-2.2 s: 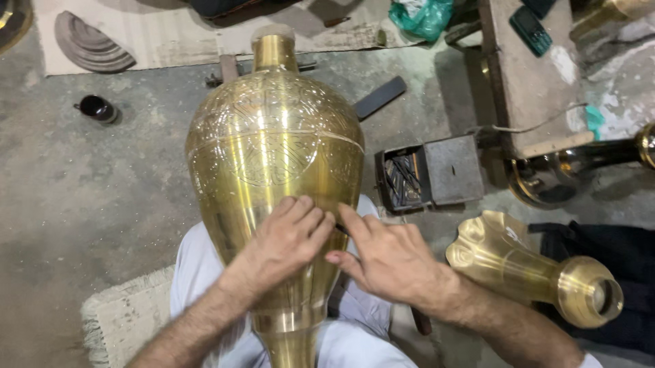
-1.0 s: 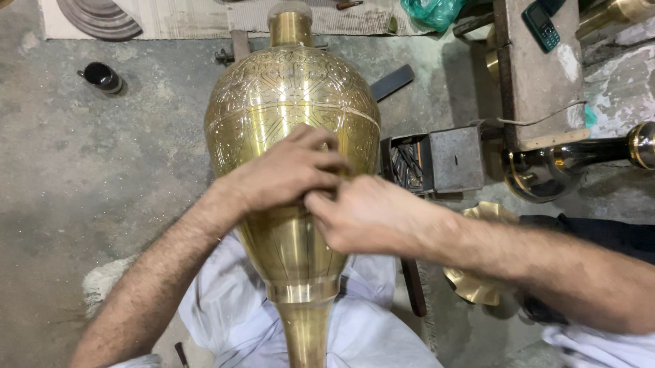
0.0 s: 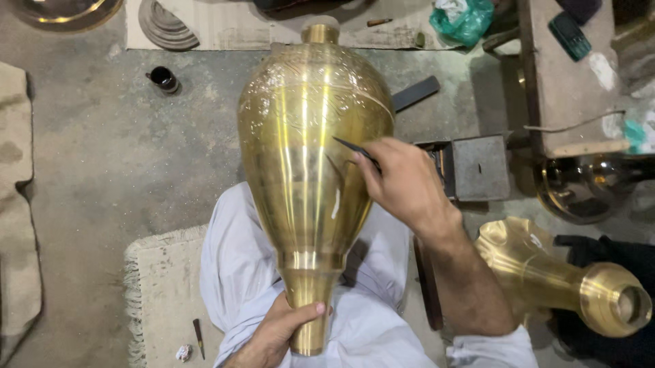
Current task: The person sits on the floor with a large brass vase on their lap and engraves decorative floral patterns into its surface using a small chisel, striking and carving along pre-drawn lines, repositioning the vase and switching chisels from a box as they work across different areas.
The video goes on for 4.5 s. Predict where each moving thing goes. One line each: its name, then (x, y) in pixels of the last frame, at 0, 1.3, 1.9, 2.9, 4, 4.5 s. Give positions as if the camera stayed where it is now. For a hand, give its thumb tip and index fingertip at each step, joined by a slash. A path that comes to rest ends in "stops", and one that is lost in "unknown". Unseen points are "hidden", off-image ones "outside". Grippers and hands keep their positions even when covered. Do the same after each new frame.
large engraved brass vase: (313, 169) (308, 185) (318, 186) stops
black metal divider compass: (360, 152) hidden (376, 178) (366, 175) (371, 186) (373, 181)
left hand: (322, 308)/(323, 292) (243, 353)/(254, 334) (219, 255)/(218, 252) (249, 214)/(243, 215) stops
right hand: (357, 158)/(362, 151) (293, 168)/(283, 163) (426, 171)/(384, 197) (427, 157)/(401, 186) (417, 184)/(384, 193) (427, 146)/(403, 173)

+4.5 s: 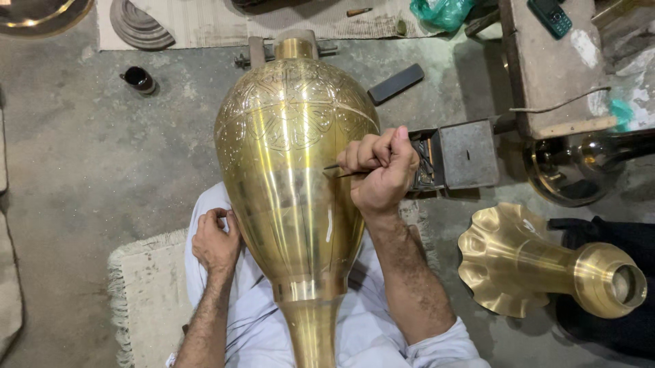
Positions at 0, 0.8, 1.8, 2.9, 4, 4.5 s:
black metal divider compass: (353, 170) (348, 172) (362, 180) (345, 165) (341, 169) (368, 168)
left hand: (230, 211)/(225, 214) (229, 214)/(224, 216) (219, 220)/(211, 215) (328, 183)/(339, 165) (239, 149)/(235, 129) (202, 206)/(193, 193)
right hand: (406, 130)/(384, 160) (392, 128)/(373, 159) (365, 178)/(360, 170) (342, 172)/(353, 161) (337, 179)/(344, 167) (364, 158)/(371, 152)

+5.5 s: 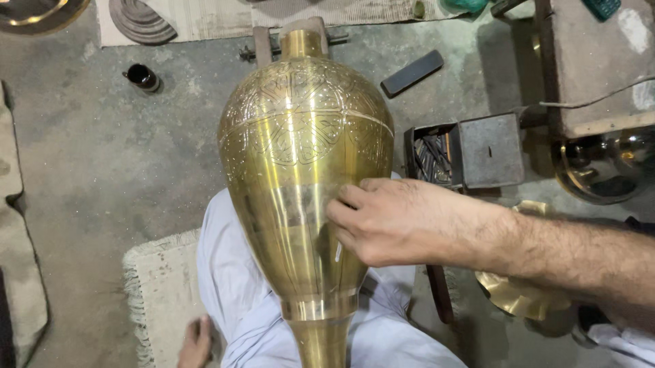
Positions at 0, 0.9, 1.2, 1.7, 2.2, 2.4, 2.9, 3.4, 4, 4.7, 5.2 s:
black metal divider compass: (346, 204) (348, 196) hidden hidden hidden hidden hidden hidden (342, 209) (351, 188) (360, 173)
left hand: (220, 314)/(213, 311) (205, 318)/(194, 312) (269, 231)/(263, 206) (320, 200)/(318, 186) (316, 198)/(311, 182) (316, 197)/(317, 181) (317, 196)/(322, 179) (318, 197)/(325, 179) (232, 194)/(228, 178) (338, 228)/(338, 207) (355, 222)/(348, 186)
right hand: (370, 223)/(354, 214) (366, 207)/(362, 190) (361, 195)/(357, 178) (350, 191)/(339, 164) (356, 180)/(341, 159) (357, 182)/(341, 159) (353, 182)/(333, 152) (353, 179)/(335, 155) (369, 219)/(353, 205) (361, 201)/(346, 186) (364, 201)/(356, 180)

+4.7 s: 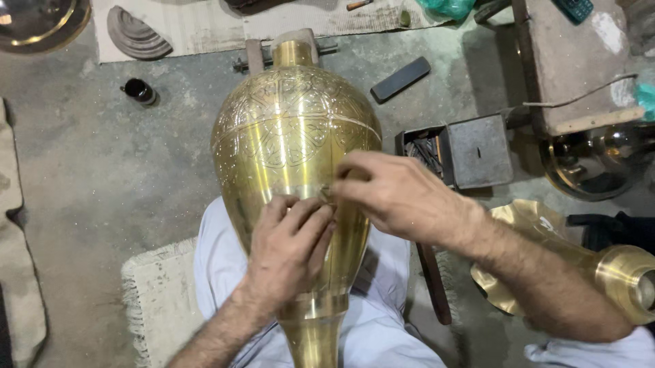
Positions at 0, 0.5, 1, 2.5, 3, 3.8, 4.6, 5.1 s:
large engraved brass vase: (300, 190) (300, 190) (300, 190) (299, 175) (296, 181) (299, 184) stops
black metal divider compass: (340, 188) (348, 174) (339, 184) (386, 203) (379, 204) (377, 202) (343, 202) (348, 194)
left hand: (329, 228)/(328, 208) (345, 222)/(337, 187) (327, 205)/(335, 185) (352, 226)/(279, 151) (339, 213)/(268, 152) (341, 215)/(269, 151) (298, 231)/(247, 161) (234, 221)/(197, 186)
right hand: (350, 201)/(335, 186) (353, 201)/(345, 181) (343, 195)/(350, 183) (396, 216)/(396, 193) (383, 219)/(383, 194) (381, 212)/(383, 190) (383, 234)/(364, 220) (351, 217)/(340, 203)

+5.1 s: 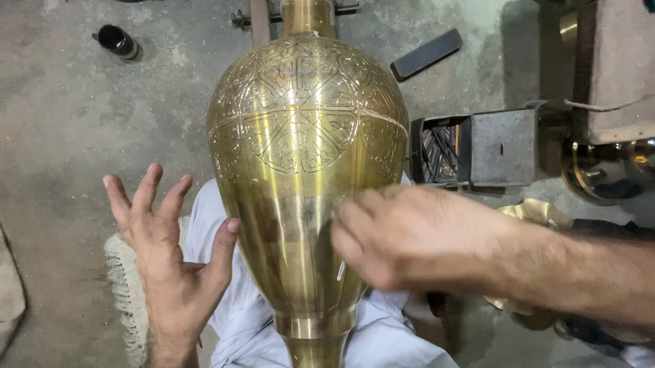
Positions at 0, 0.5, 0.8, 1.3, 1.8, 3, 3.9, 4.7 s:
black metal divider compass: (369, 208) (379, 200) (370, 194) (374, 212) (373, 202) (382, 182) (434, 173) (464, 147)
left hand: (233, 224)/(189, 185) (343, 240)/(343, 215) (361, 226)/(356, 207) (343, 227)/(356, 202) (352, 215)/(370, 195) (201, 188)/(194, 170) (176, 104)/(220, 100) (216, 73)/(254, 83)
right hand: (369, 233)/(358, 215) (373, 215)/(368, 192) (390, 221)/(364, 197) (372, 237)/(378, 211) (362, 222)/(371, 193) (368, 186)/(395, 167) (439, 173)/(432, 168) (395, 88)/(380, 90)

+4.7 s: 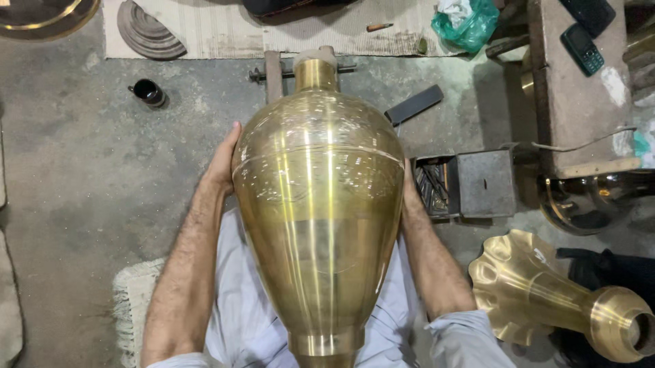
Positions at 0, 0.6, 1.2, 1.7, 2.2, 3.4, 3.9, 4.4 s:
black metal divider compass: (453, 181) (480, 155) (378, 199) (378, 191) (377, 195) (356, 234) (355, 226) (353, 218)
left hand: (238, 119)/(268, 128) (231, 147)/(228, 130) (352, 229)/(360, 202) (353, 219)/(361, 199) (352, 224)/(358, 208) (259, 227)/(259, 211) (265, 232)/(265, 215) (341, 262)/(340, 236)
right hand: (390, 132)/(377, 134) (480, 164)/(482, 143) (374, 206)/(374, 175) (375, 197)/(374, 167) (376, 205)/(374, 173) (404, 267)/(384, 255) (359, 223)/(358, 205) (372, 232)/(335, 223)

